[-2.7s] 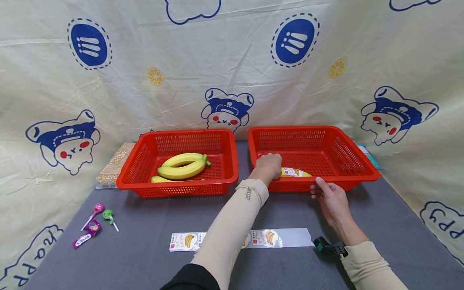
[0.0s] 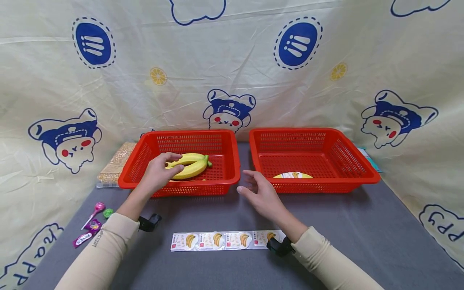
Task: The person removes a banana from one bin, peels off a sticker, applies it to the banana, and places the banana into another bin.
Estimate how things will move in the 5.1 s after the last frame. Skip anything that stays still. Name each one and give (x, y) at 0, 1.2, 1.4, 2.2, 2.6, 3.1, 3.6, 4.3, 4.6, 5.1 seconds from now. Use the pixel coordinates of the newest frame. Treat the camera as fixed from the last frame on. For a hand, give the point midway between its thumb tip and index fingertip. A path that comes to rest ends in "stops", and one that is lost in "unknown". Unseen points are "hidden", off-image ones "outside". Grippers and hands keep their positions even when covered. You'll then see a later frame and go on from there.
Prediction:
yellow banana with green stem: hidden (175, 180) (177, 179) (181, 179) (181, 177) (179, 177) (171, 177) (172, 155) (171, 152) (185, 176)
left hand: (192, 162) (177, 177) (177, 179) (177, 182) (174, 179) (175, 176) (175, 176) (168, 157) (166, 156) (179, 182)
right hand: (248, 180) (236, 170) stops

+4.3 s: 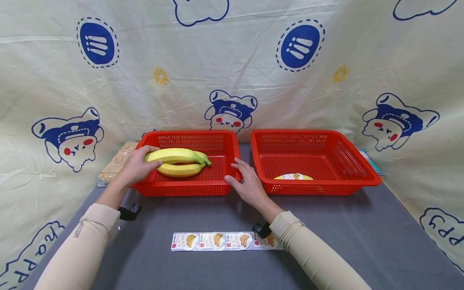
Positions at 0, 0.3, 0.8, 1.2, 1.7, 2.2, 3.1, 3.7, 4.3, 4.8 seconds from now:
yellow banana with green stem: (173, 155) (173, 152) (187, 175) (203, 202) (223, 206) (234, 205) stops
left hand: (170, 156) (168, 156) (181, 181) (197, 205) (218, 207) (230, 205) (237, 203) (253, 223) (256, 239) (255, 239)
right hand: (237, 171) (237, 171) (237, 171) (237, 171) (237, 171) (237, 170) (240, 171) (262, 203) (275, 232) (275, 235)

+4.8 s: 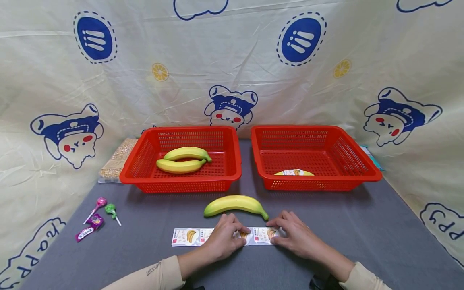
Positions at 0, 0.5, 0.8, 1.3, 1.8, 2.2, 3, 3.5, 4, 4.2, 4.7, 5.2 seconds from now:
white sticker with banana picture: (266, 235) (266, 235) (266, 235) (266, 236) (265, 235) (266, 235) (270, 218) (259, 212) (248, 211) (245, 211) (242, 206) (236, 200)
left hand: (255, 235) (255, 236) (256, 236) (255, 235) (255, 235) (255, 236) (256, 231) (256, 214) (252, 210) (248, 210) (243, 203) (237, 198)
right hand: (276, 231) (275, 233) (276, 235) (278, 234) (278, 234) (278, 234) (280, 219) (270, 211) (262, 211) (261, 211) (257, 205) (251, 201)

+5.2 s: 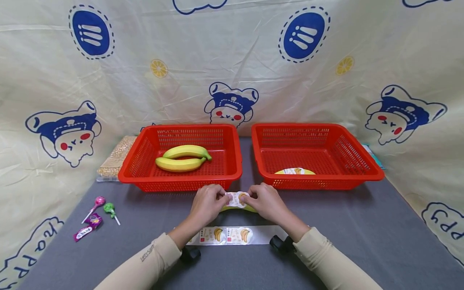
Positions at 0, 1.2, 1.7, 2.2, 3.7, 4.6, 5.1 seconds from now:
left hand: (237, 197) (236, 197) (236, 196) (237, 199) (240, 205) (241, 200) (244, 206)

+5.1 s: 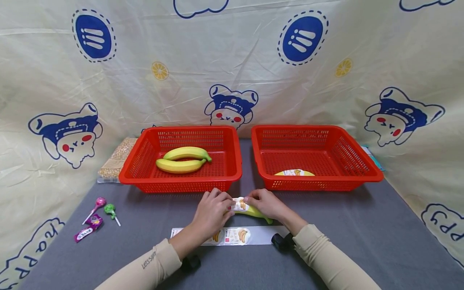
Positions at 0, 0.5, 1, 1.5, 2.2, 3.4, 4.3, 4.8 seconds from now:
right hand: (253, 200) (252, 200) (248, 204) (249, 205) (243, 205) (252, 206) (251, 206) (245, 205)

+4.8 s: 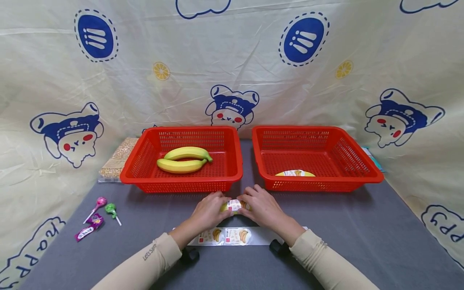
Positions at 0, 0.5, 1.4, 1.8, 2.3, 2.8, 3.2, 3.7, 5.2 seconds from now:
yellow banana with green stem: (236, 206) (235, 206) (236, 206) (236, 206) (236, 206) (236, 206) (236, 207) (236, 206) (302, 149)
white sticker with banana picture: (236, 205) (236, 205) (237, 205) (236, 204) (237, 204) (237, 205) (237, 205) (237, 205) (298, 148)
left hand: (240, 206) (240, 205) (236, 205) (231, 206) (230, 207) (229, 207) (230, 207) (229, 207) (288, 157)
right hand: (246, 206) (247, 205) (247, 206) (247, 205) (248, 204) (278, 197) (308, 187) (324, 180) (327, 180)

